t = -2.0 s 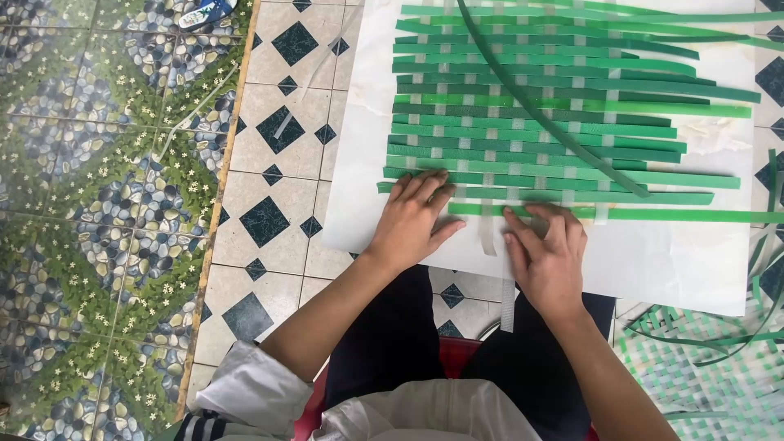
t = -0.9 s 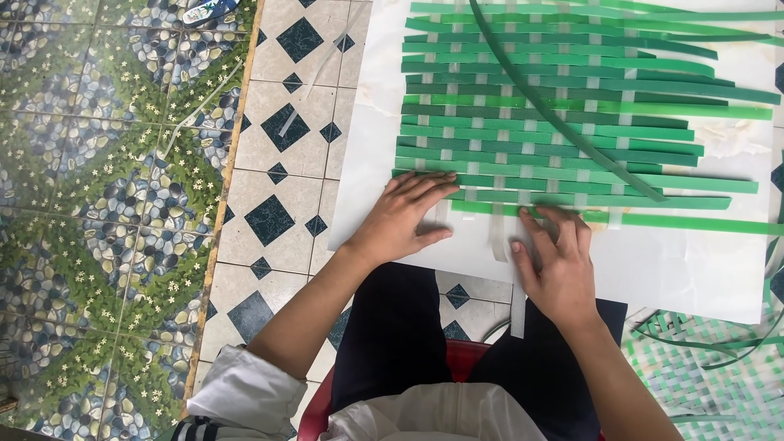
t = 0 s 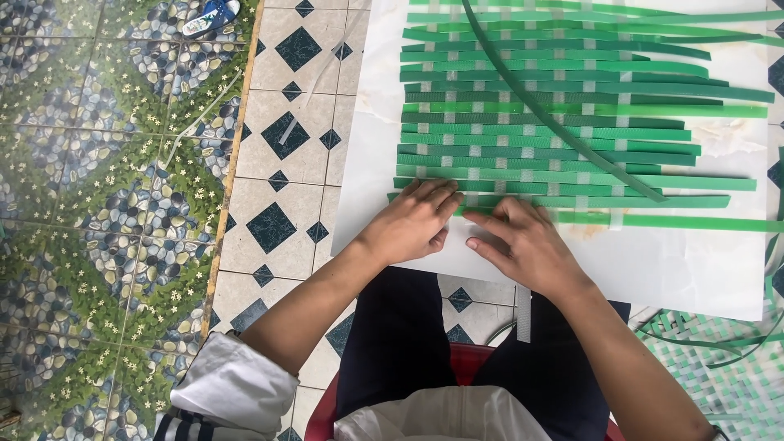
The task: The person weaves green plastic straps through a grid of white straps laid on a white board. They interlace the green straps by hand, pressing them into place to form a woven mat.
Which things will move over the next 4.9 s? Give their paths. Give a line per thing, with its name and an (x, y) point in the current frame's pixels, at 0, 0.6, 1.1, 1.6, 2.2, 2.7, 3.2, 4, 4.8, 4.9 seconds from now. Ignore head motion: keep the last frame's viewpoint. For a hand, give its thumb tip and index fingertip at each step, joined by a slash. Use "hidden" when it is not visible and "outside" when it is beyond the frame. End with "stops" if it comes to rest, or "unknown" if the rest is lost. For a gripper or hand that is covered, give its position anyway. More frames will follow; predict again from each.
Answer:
bright green plastic strap: (619, 219) (615, 219) (617, 224) (640, 228) (636, 214) (630, 215) (644, 213) (613, 215) (605, 217) (601, 217)
left hand: (440, 231)/(460, 196) (441, 229)/(457, 204) (440, 226)/(453, 209) (440, 229)/(452, 213) (441, 231)/(452, 215) (440, 229)/(456, 215) (445, 231)/(469, 199) (433, 224)/(453, 180) (428, 223)/(429, 214) (429, 223)/(433, 211)
right hand: (472, 242)/(468, 221) (474, 244)/(467, 221) (471, 246)/(461, 223) (543, 254)/(538, 232) (547, 255)/(561, 222) (547, 256)/(562, 211) (549, 259)/(601, 214) (549, 258)/(588, 214) stops

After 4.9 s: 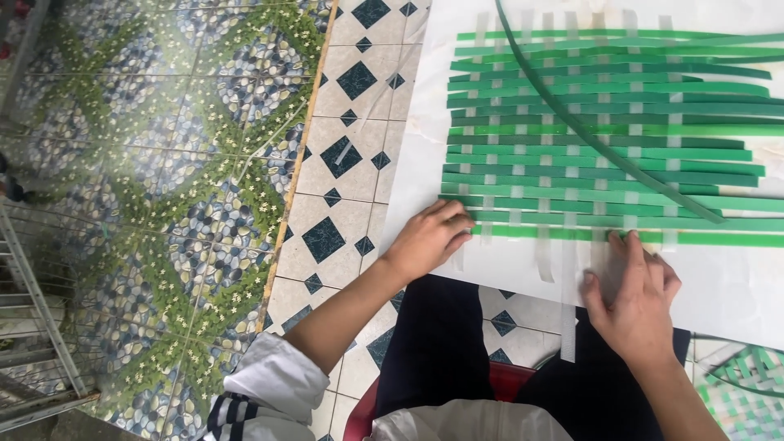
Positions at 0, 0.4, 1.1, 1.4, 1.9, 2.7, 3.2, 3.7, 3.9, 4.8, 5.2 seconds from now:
bright green plastic strap: (643, 236) (668, 234) (655, 239) (657, 239) (658, 243) (672, 240) (656, 242) (638, 241) (632, 241) (620, 234) (613, 231)
left hand: (468, 237)/(472, 226) (453, 229)/(469, 218) (466, 237)/(457, 229) (468, 234)/(457, 231) (466, 225)/(454, 229) (464, 221)/(461, 223) (462, 222)/(459, 218) (461, 226)/(456, 218) (471, 229)/(444, 235) (462, 244)/(446, 235) (463, 237)/(444, 236)
right hand: (587, 279)/(632, 235) (588, 278)/(630, 233) (610, 282)/(649, 243) (611, 282)/(648, 243) (607, 284)/(641, 245) (591, 281)/(624, 235) (587, 278)/(624, 232) (584, 279)/(624, 234) (583, 279)/(621, 234) (590, 270)/(625, 230) (590, 268)/(623, 231)

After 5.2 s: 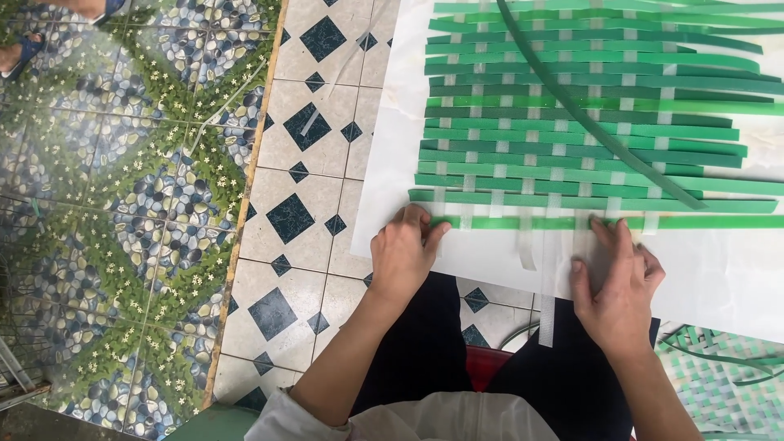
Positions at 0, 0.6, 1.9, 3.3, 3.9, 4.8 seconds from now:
left hand: (445, 225)/(424, 224) (407, 209)/(398, 217) (505, 220)/(513, 194) (507, 216)/(512, 166) (479, 223)/(509, 171) (478, 212)/(508, 166)
right hand: (579, 261)/(618, 223) (580, 265)/(625, 221) (581, 262)/(616, 227) (585, 263)/(570, 236) (495, 261)/(491, 227) (495, 275)/(487, 239)

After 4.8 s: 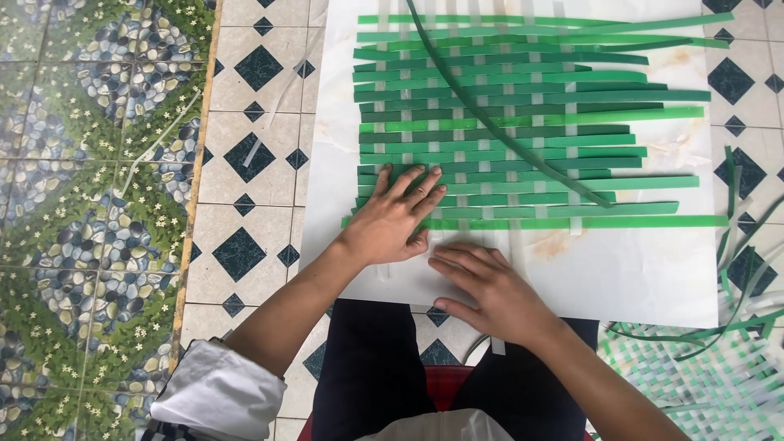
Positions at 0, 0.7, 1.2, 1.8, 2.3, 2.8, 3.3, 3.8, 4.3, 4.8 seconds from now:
bright green plastic strap: (534, 223) (522, 242) (498, 238) (537, 236) (534, 238) (533, 242) stops
woven mat of green and white straps: (492, 123) (494, 136) stops
left hand: (420, 236)/(442, 189) (420, 245)/(438, 203) (419, 243)/(440, 202) (443, 290)/(442, 249) (431, 273)/(445, 248) (431, 271)/(443, 252) (430, 271)/(440, 255) (422, 283)/(423, 259) (429, 274)/(435, 256) (425, 273)/(433, 260)
right hand: (440, 298)/(428, 264) (501, 248)/(501, 211) (501, 248)/(495, 207) (451, 223)/(449, 187) stops

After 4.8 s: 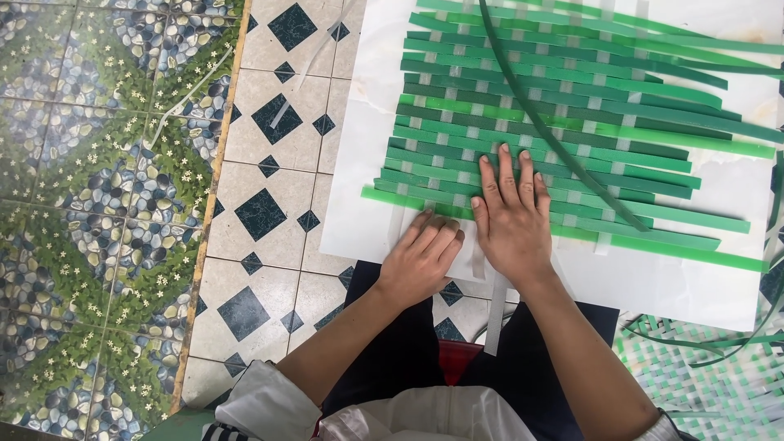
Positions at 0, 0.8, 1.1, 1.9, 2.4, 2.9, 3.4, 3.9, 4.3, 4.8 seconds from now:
bright green plastic strap: (560, 230) (575, 232) (577, 234) (552, 228) stops
left hand: (449, 246)/(459, 234) (431, 246)/(436, 221) (408, 211)/(420, 148) (338, 185)/(339, 159) (506, 179)/(503, 120) (486, 116)/(487, 114) (472, 26)/outside (472, 32)/(472, 3) (479, 24)/outside (478, 27)/(482, 2)
right hand: (476, 199)/(484, 159) (476, 227)/(486, 165) (474, 224)/(485, 166) (777, 218)/(761, 202) (716, 141)/(725, 113) (575, 30)/outside (525, 32)/outside (527, 35)/(546, 5) (525, 28)/outside (564, 24)/outside

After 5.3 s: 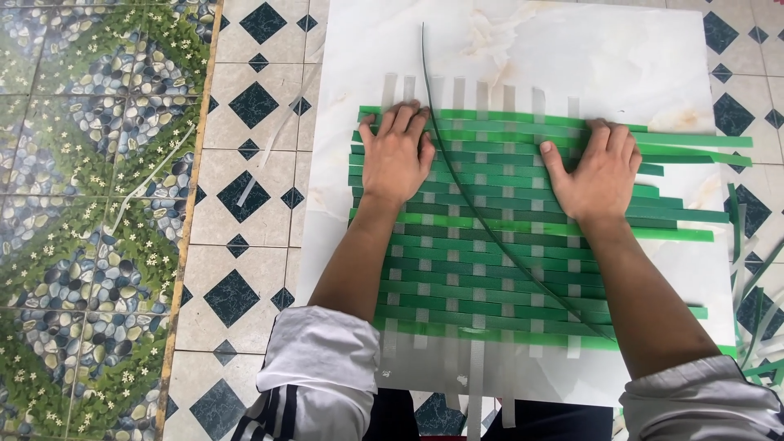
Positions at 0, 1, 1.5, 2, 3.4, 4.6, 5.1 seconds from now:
dark green curved plastic strap: (468, 202) (468, 202) (468, 202) (468, 202) (471, 184) (591, 326) (384, 428)
left hand: (425, 136)/(426, 115) (433, 181)/(420, 143) (463, 193)/(431, 125) (469, 197)/(436, 118) (464, 180)/(433, 117) (346, 431)/(390, 363) outside
right hand: (546, 145)/(592, 127) (534, 179)/(577, 131) (518, 164)/(559, 124) (514, 164)/(561, 115) (525, 209)/(538, 193) outside (720, 430)/(726, 437)

